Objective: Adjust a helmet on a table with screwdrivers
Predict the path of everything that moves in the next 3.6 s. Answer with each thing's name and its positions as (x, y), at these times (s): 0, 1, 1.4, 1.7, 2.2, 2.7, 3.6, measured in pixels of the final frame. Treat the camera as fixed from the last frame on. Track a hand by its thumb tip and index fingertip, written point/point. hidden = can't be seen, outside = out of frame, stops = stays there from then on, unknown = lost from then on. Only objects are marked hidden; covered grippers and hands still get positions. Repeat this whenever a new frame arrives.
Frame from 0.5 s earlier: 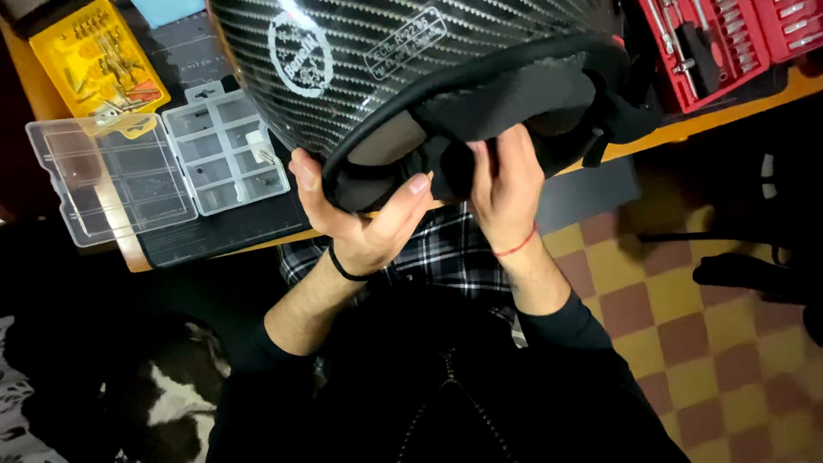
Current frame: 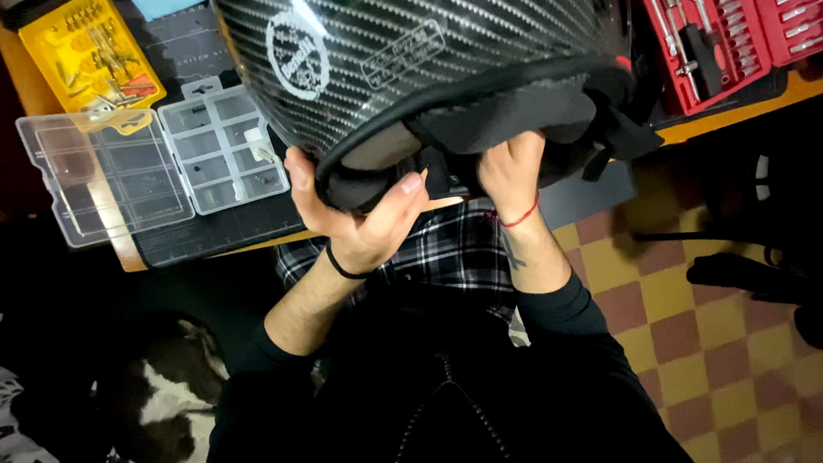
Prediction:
black carbon-pattern motorcycle helmet: (427, 72) (475, 78) (459, 72) (457, 81) (457, 78) (460, 78) (453, 78)
left hand: (407, 166)/(411, 188) (447, 198)/(485, 226) (442, 183)/(476, 216) (444, 178)/(475, 210) (451, 183)/(466, 208) (449, 183)/(462, 207) (446, 187)/(459, 208)
right hand: (489, 124)/(487, 105) (504, 147)/(497, 129) (508, 135)/(500, 116) (512, 132)/(502, 114) (519, 130)/(505, 110) stops

